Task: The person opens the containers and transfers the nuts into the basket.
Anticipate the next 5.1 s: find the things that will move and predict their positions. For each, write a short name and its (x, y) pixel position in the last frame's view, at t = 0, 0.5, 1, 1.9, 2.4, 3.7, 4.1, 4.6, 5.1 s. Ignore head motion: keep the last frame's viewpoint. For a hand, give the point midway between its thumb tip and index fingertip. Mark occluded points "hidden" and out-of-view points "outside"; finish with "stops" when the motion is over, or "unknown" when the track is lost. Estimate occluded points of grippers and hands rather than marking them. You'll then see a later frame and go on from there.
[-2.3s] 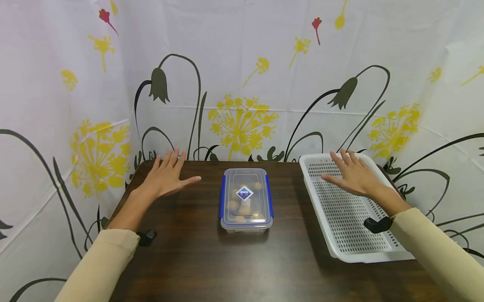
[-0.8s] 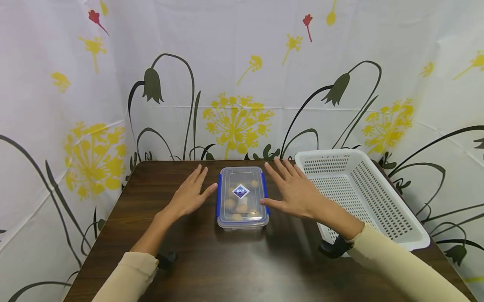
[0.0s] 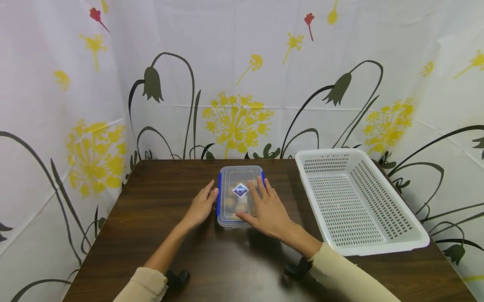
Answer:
left hand: (207, 184) (210, 187) (210, 184) (210, 184) (210, 184) (211, 182) (230, 183) (242, 192) unknown
right hand: (234, 195) (231, 194) (230, 192) (231, 192) (230, 193) (246, 184) (257, 183) stops

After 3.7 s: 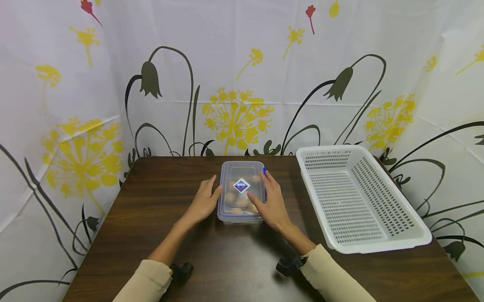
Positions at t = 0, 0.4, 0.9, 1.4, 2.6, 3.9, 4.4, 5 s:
left hand: (210, 179) (230, 180) (241, 189) unknown
right hand: (245, 182) (257, 180) (256, 182) (256, 182) (260, 185) (251, 175) (244, 179) (247, 174)

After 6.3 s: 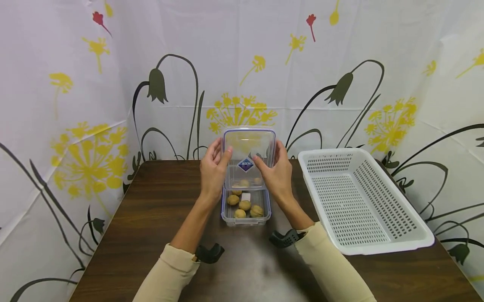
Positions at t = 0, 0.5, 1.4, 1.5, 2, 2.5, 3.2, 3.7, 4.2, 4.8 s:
clear plastic lid with blue trim: (249, 159) (249, 158) (246, 156) (245, 157) (238, 160) (222, 166) (192, 177) (182, 187) (179, 200) (179, 205)
left hand: (217, 142) (217, 146) (216, 144) (216, 145) (213, 155) (194, 160) (167, 174) (157, 185) (158, 197) unknown
right hand: (256, 148) (262, 142) (257, 150) (256, 152) (247, 156) (229, 160) (196, 183) (183, 196) (181, 207) (181, 214)

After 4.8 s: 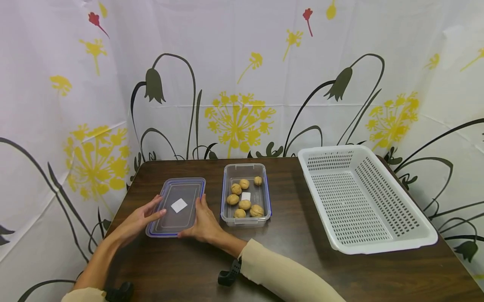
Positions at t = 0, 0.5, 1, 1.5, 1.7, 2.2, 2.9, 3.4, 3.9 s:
right hand: (180, 214) (174, 211) (185, 190) (213, 185) (225, 189) (244, 200) (247, 210) (246, 211) (244, 206)

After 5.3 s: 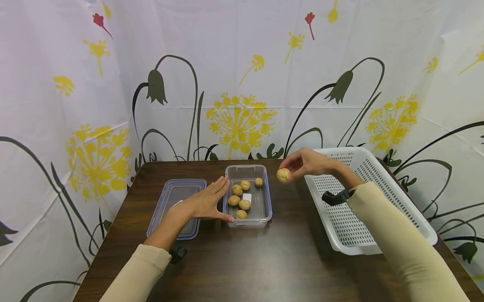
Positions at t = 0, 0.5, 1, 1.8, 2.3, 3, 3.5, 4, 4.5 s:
walnut: (284, 175) (307, 167) (321, 170) (320, 180) stops
right hand: (274, 176) (297, 168) (311, 171) (310, 181) (310, 179) (308, 166) (299, 161) (283, 162) (260, 174)

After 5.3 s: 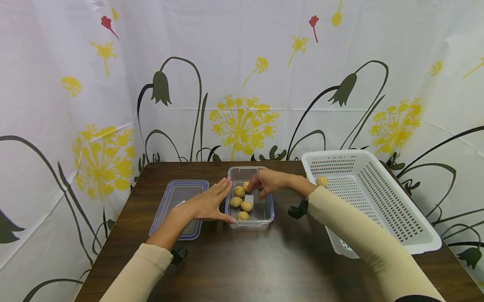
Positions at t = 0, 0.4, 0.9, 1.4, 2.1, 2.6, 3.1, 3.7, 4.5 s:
walnut: (247, 206) (247, 206) (247, 206) (246, 208) (245, 207) (249, 199) (258, 194) (274, 185) (312, 170)
right hand: (244, 195) (241, 202) (238, 205) (238, 208) (237, 207) (240, 200) (248, 194) (265, 184) (302, 171)

